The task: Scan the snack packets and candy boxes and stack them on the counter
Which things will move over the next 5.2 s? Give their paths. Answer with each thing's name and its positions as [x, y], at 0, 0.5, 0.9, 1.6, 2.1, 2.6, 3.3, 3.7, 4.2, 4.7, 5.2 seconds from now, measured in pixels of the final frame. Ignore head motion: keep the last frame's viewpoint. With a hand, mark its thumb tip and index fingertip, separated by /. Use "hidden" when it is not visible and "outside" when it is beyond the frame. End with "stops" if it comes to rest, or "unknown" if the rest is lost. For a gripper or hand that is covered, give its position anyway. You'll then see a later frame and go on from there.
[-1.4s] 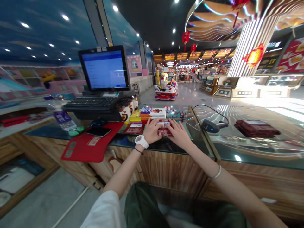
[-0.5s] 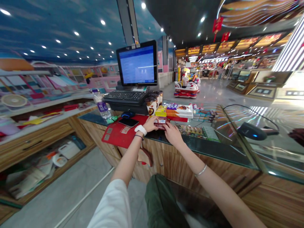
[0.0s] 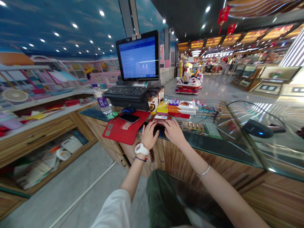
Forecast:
dark red snack packet: [301, 133] [301, 133] [301, 133] [301, 133] [301, 133] [301, 133] [301, 133] outside outside [290, 108] [232, 99]
left hand: [157, 131]/[157, 124] [159, 128]/[158, 120] [159, 128]/[159, 119] [177, 124]/[177, 114] [222, 128]/[225, 118] [271, 135]/[280, 125] outside outside outside [281, 120]/[273, 101] [230, 109]/[226, 97]
right hand: [166, 129]/[161, 123] [167, 128]/[163, 121] [166, 129]/[162, 121] [182, 126]/[179, 116] [230, 126]/[226, 114] [288, 132]/[282, 118] outside outside outside [294, 116]/[283, 110] [235, 106]/[229, 105]

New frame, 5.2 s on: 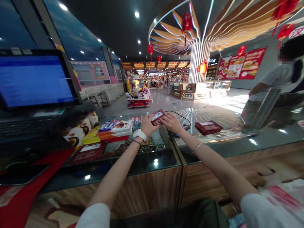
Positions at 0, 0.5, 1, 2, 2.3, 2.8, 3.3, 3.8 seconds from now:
dark red snack packet: [158, 117] [155, 120] [156, 122] [156, 122] [155, 122] [152, 119] [149, 119] [148, 119]
black handheld barcode scanner: [179, 131] [179, 131] [179, 131] [178, 132] [177, 131] [170, 109] [163, 120] [163, 121]
left hand: [160, 125]/[155, 116] [152, 128]/[153, 119] [154, 130]/[155, 119] [153, 129]/[154, 121] [152, 129]/[153, 120] [150, 127]/[149, 118] stops
right hand: [162, 122]/[159, 122] [162, 126]/[156, 115] [162, 128]/[157, 120] [184, 134]/[177, 127] [183, 133]/[177, 128] [172, 117]/[171, 110] [168, 125]/[167, 120] [168, 126]/[166, 120]

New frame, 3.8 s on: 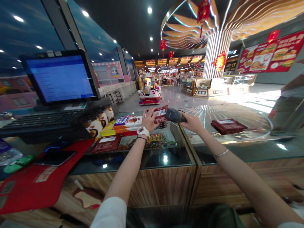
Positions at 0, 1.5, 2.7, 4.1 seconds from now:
dark red snack packet: [160, 115] [163, 115] [135, 137] [112, 140]
black handheld barcode scanner: [175, 116] [184, 125] stops
left hand: [159, 122]/[159, 115] [161, 122]/[160, 114] [130, 150]/[132, 135] [103, 164]/[103, 152]
right hand: [180, 122]/[178, 116] [191, 129]/[183, 125] [138, 147]/[133, 131] [111, 165]/[104, 152]

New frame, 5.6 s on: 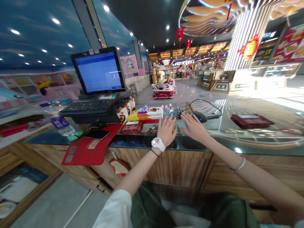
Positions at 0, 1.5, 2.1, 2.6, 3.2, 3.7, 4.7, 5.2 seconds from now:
dark red snack packet: [252, 120] [252, 120] [246, 116] [237, 107] [203, 106] [187, 106] [188, 108] [191, 108]
left hand: [176, 128]/[176, 118] [247, 121]/[244, 112] [249, 122]/[248, 117] [234, 116]/[229, 108] [200, 115]/[200, 106] [183, 112]/[185, 107] [182, 113]/[187, 107] [183, 113]/[190, 107]
right hand: [183, 127]/[180, 115] [250, 123]/[252, 113] [256, 121]/[250, 117] [241, 114]/[235, 111] [206, 112]/[202, 113] [190, 112]/[188, 105] [197, 101]/[196, 102] [199, 100]/[200, 104]

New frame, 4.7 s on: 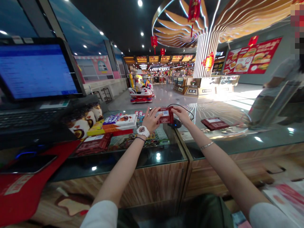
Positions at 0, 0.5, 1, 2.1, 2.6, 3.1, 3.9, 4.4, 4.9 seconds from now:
dark red snack packet: [164, 116] [167, 116] [165, 114] [163, 113] [161, 113] [160, 113] [158, 112] stops
black handheld barcode scanner: [176, 124] [176, 124] [176, 124] [176, 124] [176, 123] [175, 121] [177, 109] [172, 114] [172, 115]
left hand: [158, 122]/[162, 115] [159, 122]/[165, 115] [160, 122]/[162, 115] [157, 121]/[159, 114] [157, 121]/[158, 114] [156, 121]/[156, 114] [153, 120]/[154, 113] stops
right hand: [171, 109]/[171, 110] [173, 108]/[174, 112] [166, 115]/[167, 113] [177, 111]/[174, 110] [180, 126]/[175, 115] [180, 124]/[175, 120] [178, 117]/[177, 110] [175, 121]/[173, 116] [174, 121]/[173, 114]

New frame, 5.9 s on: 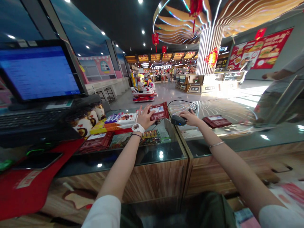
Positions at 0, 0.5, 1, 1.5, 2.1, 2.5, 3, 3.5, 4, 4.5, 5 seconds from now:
dark red snack packet: [159, 111] [160, 112] [161, 113] [149, 122] [102, 140] [93, 145] [91, 149] [93, 144] stops
left hand: [154, 120]/[155, 113] [155, 120]/[156, 113] [157, 121]/[157, 114] [147, 132]/[146, 124] [100, 154]/[101, 140] [88, 153]/[94, 141] [89, 154]/[91, 142] [93, 159]/[91, 145] [94, 158]/[89, 144] [127, 146]/[124, 132] [171, 135]/[172, 123]
right hand: [185, 121]/[177, 118] [186, 122]/[177, 119] [184, 115]/[178, 107] [159, 129]/[153, 120] [114, 148]/[109, 145] [103, 148]/[99, 147] [105, 154]/[99, 147] [103, 160]/[98, 148] [104, 159]/[99, 146] [133, 144]/[126, 132] [180, 132]/[176, 121]

